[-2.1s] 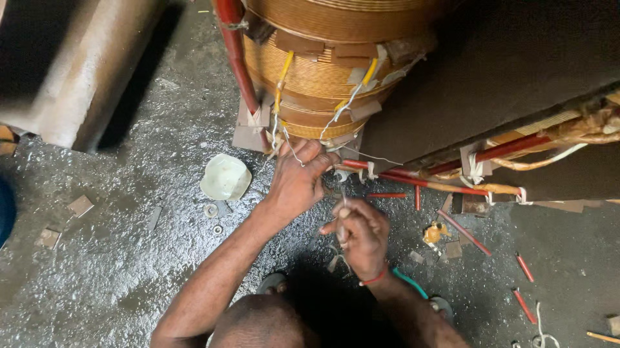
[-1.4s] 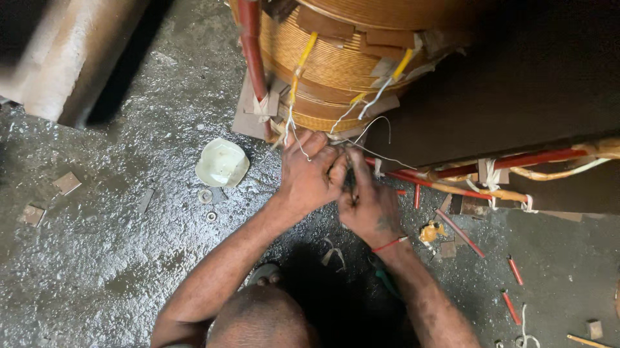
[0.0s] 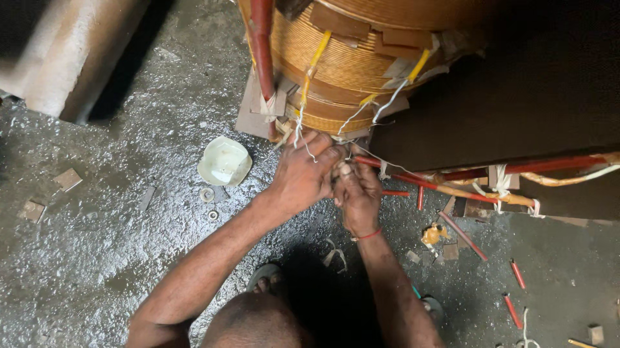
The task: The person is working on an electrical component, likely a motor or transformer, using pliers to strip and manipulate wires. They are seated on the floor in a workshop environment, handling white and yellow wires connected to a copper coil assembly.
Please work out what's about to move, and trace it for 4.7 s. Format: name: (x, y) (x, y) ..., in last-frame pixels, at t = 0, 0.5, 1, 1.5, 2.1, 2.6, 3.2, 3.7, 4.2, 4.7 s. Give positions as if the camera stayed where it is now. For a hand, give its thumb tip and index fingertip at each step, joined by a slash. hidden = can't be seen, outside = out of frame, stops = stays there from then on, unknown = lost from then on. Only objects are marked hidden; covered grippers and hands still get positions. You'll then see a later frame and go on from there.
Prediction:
curled white binding wire: (352, 150) (346, 163) (380, 140) (377, 127) (373, 142) (359, 166) (376, 129) (363, 140) (355, 174) (372, 142)
left hand: (335, 172)/(343, 152) (343, 176)/(348, 155) (348, 167)/(350, 157) (349, 170)/(349, 156) (343, 170)/(351, 154) (334, 171)/(349, 156) (353, 164)/(350, 156) (340, 173)/(353, 154) (335, 170)/(353, 154) (352, 167)/(351, 156)
right hand: (345, 169)/(345, 152) (345, 175)/(343, 170) (383, 179)/(371, 165) (347, 190)/(354, 144) (346, 166)/(343, 156) (367, 179)/(356, 179) (354, 194)/(364, 147) (344, 181)/(368, 150) (364, 185)/(350, 190) (359, 196)/(363, 153)

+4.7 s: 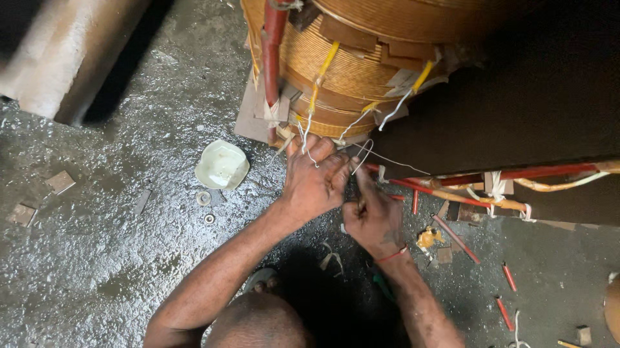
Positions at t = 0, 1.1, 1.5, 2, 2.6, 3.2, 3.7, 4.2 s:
teal-handled pliers: (383, 285) (383, 285) (383, 285) hidden hidden (392, 281) (382, 270) (356, 219)
curled white binding wire: (367, 147) (351, 147) (350, 158) (348, 174) (338, 174) (330, 171) (344, 174) (351, 172)
left hand: (347, 170)/(347, 160) (342, 179)/(350, 159) (341, 173)/(347, 159) (334, 172)/(346, 158) (338, 179)/(345, 164) (339, 164)/(337, 157) (337, 183)/(335, 150) (343, 188)/(333, 150)
right hand: (354, 200)/(358, 157) (349, 175)/(347, 162) (346, 170)/(340, 179) (359, 190)/(351, 213) (370, 165)/(340, 170) (400, 307)/(394, 273) (376, 296)/(378, 274) (348, 228)/(340, 226)

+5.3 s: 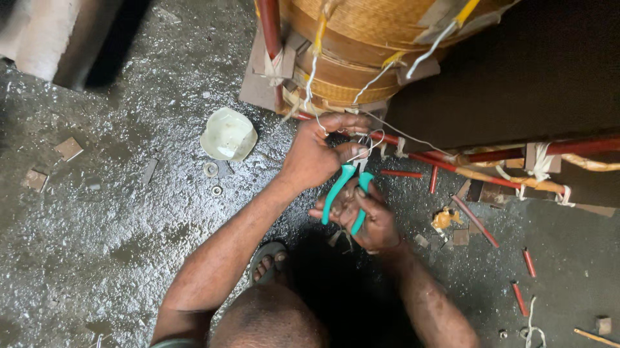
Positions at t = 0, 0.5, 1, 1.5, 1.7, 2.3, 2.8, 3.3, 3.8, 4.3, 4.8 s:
teal-handled pliers: (351, 186) (354, 190) (349, 190) (345, 178) (343, 174) (339, 176) (338, 176) (341, 172) (337, 232) (454, 262) (432, 267)
curled white binding wire: (373, 145) (367, 145) (346, 146) hidden hidden hidden hidden hidden hidden hidden hidden
left hand: (364, 151)/(367, 124) (360, 149)/(365, 122) (342, 162)/(335, 121) (340, 151)/(337, 127) (337, 150)/(333, 128) (336, 149)/(331, 133) (330, 149)/(326, 136) (333, 147)/(329, 133) (346, 159)/(335, 135) (346, 131)/(345, 116) (349, 135)/(356, 125)
right hand: (365, 190)/(346, 190) (360, 185)/(333, 187) (337, 203)/(347, 182) (329, 193)/(324, 185) (327, 186)/(323, 178) (322, 182)/(316, 176) (319, 185)/(315, 174) (315, 178)/(311, 176) (332, 248)/(336, 241) (455, 282)/(445, 269) (419, 280)/(412, 257)

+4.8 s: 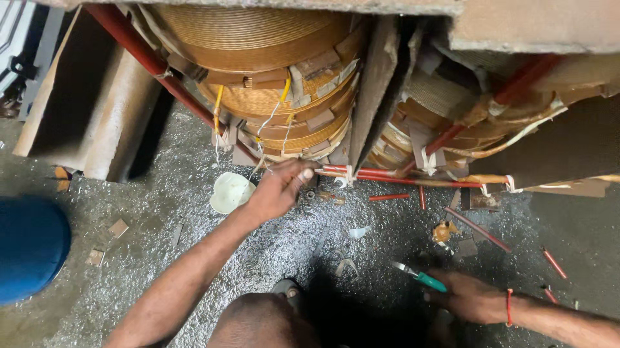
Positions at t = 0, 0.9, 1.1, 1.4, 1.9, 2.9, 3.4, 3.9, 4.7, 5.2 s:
teal-handled pliers: (426, 279) (416, 288) (407, 281) (385, 284) (354, 246) hidden hidden hidden hidden hidden
long white lead wire: hidden hidden hidden hidden hidden hidden hidden (298, 197) (319, 207) (309, 197)
left hand: (313, 173)/(319, 165) (315, 166)/(313, 172) (310, 163)/(319, 176) (299, 205)/(293, 171) (252, 225)/(243, 219) (256, 175)/(264, 181) (261, 173)/(265, 176) (272, 177)/(279, 178) (281, 175)/(286, 181) (280, 174)/(287, 175)
right hand: (427, 298)/(419, 276) (421, 306)/(415, 285) (414, 298)/(412, 285) (393, 299)/(395, 285) (366, 260)/(345, 233) (460, 256)/(497, 212) (328, 155)/(295, 176) (294, 217)/(288, 217) (319, 249)/(318, 252) (322, 187)/(315, 197)

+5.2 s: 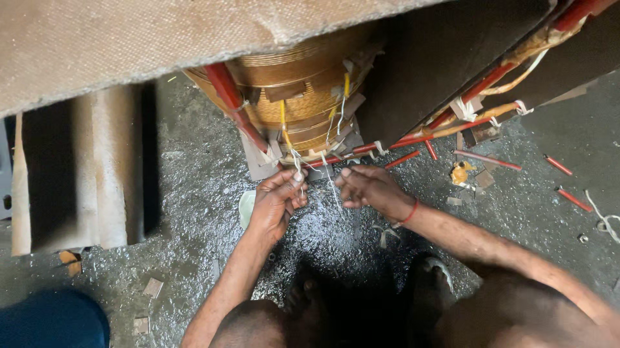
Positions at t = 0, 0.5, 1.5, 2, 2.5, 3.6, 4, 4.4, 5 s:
left hand: (299, 176)/(305, 175) (296, 178)/(298, 173) (290, 165)/(295, 165) (287, 173)/(300, 176) (351, 343)/(352, 343) outside/(344, 345) (336, 322)/(326, 310) outside outside
right hand: (343, 175)/(338, 187) (319, 166)/(312, 172) (326, 211)/(325, 220) (331, 243)/(326, 251) (390, 275)/(386, 276) outside (365, 294)/(366, 291) (375, 245)/(376, 243) (396, 267)/(395, 263)

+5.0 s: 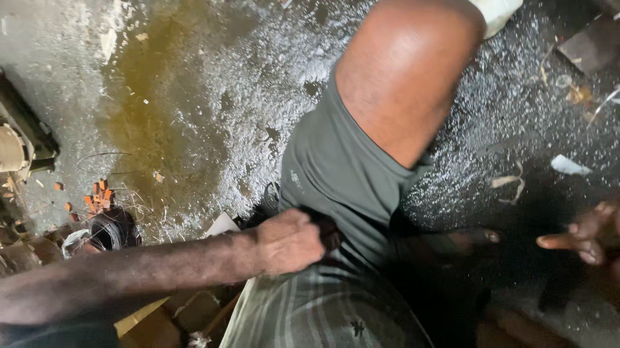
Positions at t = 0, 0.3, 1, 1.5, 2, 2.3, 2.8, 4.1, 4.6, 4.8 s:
long white insulating sleeve: hidden hidden (485, 140) (467, 137) (462, 175) (490, 181) (491, 158) (505, 191) (482, 191) (468, 194)
metal scissors: hidden hidden hidden hidden hidden hidden hidden (599, 165) (557, 167) (572, 179)
left hand: (300, 255)/(305, 250) (304, 241)/(302, 242) (328, 220)/(334, 209) (334, 209)/(350, 192) (482, 197)/(489, 171) (507, 169)/(503, 173) (517, 148)/(514, 154) (569, 184)/(574, 186) (524, 183)/(530, 187) (500, 191)/(503, 198)
right hand: (529, 226)/(527, 222) (519, 235)/(514, 229) (528, 237)/(526, 163) (443, 142)/(436, 129) (422, 210)/(422, 212) (452, 221)/(435, 205) (489, 220)/(476, 216) (582, 194)/(567, 195) (541, 191)/(535, 183) (554, 195)/(538, 193)

